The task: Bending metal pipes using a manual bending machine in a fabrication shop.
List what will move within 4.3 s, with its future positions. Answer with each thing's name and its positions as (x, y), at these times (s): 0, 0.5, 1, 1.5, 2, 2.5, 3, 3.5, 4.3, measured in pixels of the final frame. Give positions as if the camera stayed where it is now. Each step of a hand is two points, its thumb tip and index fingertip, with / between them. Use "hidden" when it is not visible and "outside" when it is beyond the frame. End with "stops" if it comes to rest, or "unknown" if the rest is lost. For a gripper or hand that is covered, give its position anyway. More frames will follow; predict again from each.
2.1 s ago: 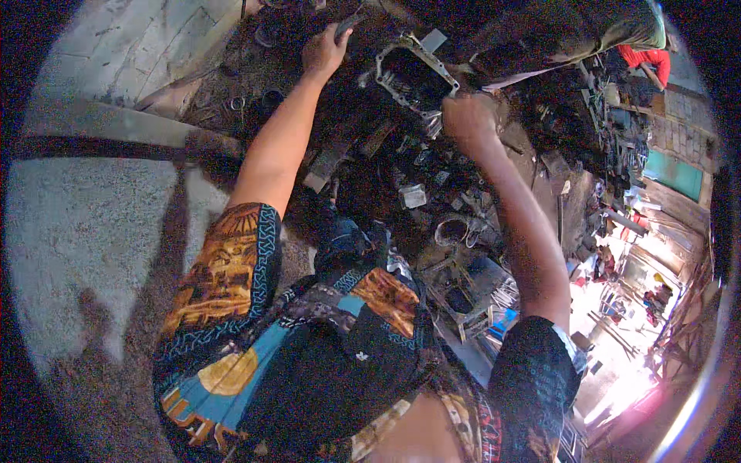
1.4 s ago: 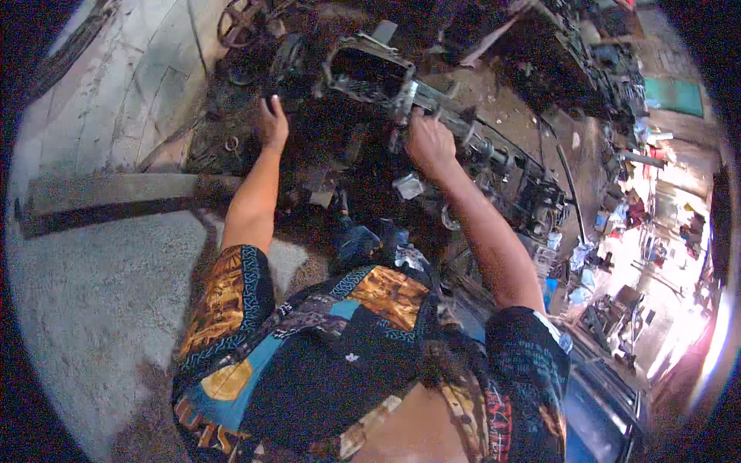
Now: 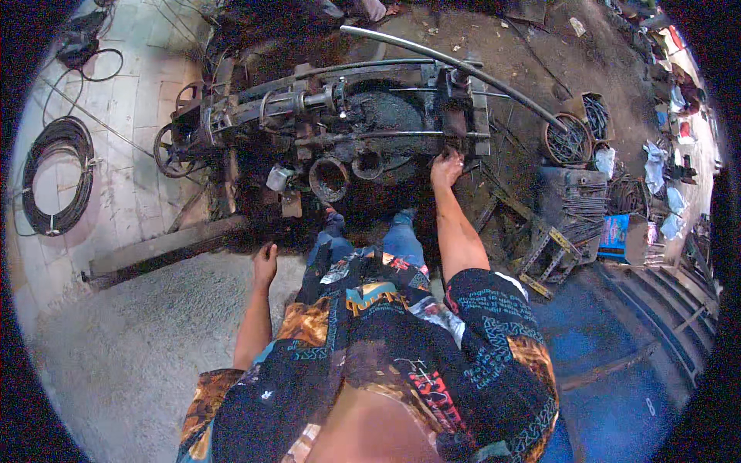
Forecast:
long steel pipe: (463, 66) (463, 66) (463, 66) (463, 66) (463, 66) (463, 66) (464, 66) (453, 72) (438, 70)
dark sliding vise block: (456, 90) (456, 90) (466, 92) (479, 89) (468, 90) (467, 90) (452, 93) (434, 95) (423, 94)
green switch lever: hidden hidden hidden hidden (304, 208) (288, 208) (281, 211) stops
thin metal rod: (445, 144) (443, 158) (443, 158) (443, 158) hidden hidden hidden hidden hidden
left hand: (273, 245)/(268, 242) (294, 260)/(294, 261) (284, 208)/(287, 210) (291, 206)/(315, 196) (280, 216)/(286, 196) (282, 188)/(284, 188) (269, 121)/(271, 118) (308, 70)/(305, 62) (298, 67)/(293, 61)
right hand: (443, 154)/(448, 149) (454, 123)/(479, 116) (469, 75)/(474, 70) (483, 73)/(481, 72) (469, 75)/(473, 68) (468, 77)/(469, 72) (451, 78)/(454, 80) (432, 82)/(437, 80) (418, 82)/(428, 59)

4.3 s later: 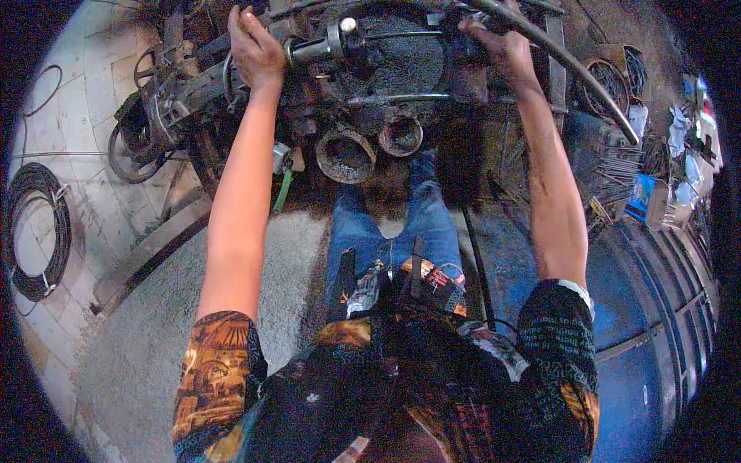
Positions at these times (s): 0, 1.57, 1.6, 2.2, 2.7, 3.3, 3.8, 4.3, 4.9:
long steel pipe: (533, 31) outside outside (429, 10) (412, 13) (413, 21) (407, 17) (408, 21) (395, 17)
dark sliding vise block: (469, 41) (449, 40) (448, 40) (440, 40) (428, 34) (427, 37) (424, 35) (423, 35) (413, 33)
small flat dark metal tool: hidden (238, 10) (236, 11) (229, 19) (223, 18) (226, 18) (226, 18) (230, 19) (243, 47)
left hand: (252, 13)/(244, 4) (235, 27)/(231, 16) (233, 28)/(230, 17) (227, 32)/(221, 24) (226, 30)/(219, 23) (228, 32)/(221, 25) (229, 30)/(223, 23) (233, 28)/(226, 22) (254, 61)/(230, 41)
right hand: (466, 24)/outside (439, 31)/outside (436, 31)/outside (413, 27)/outside (406, 24)/outside (409, 25)/outside (401, 25)/(429, 5) (401, 26)/(426, 5) (382, 20)/outside

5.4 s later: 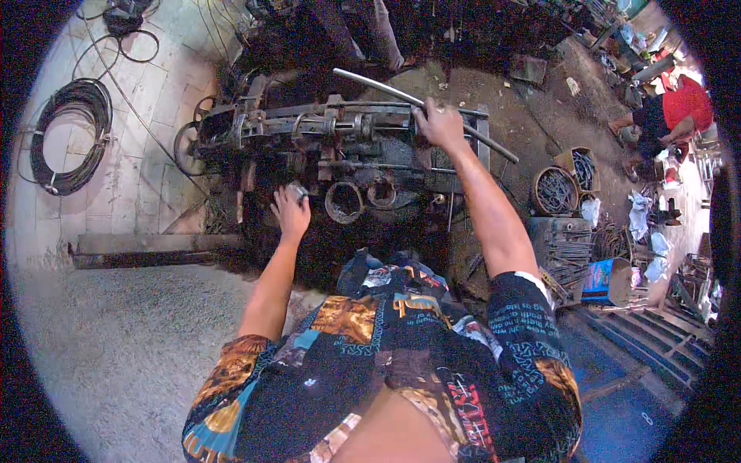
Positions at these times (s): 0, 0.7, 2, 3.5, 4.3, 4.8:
left hand: (304, 198)/(285, 187) (306, 217)/(288, 211) (302, 219)/(295, 213) (299, 223)/(293, 217) stops

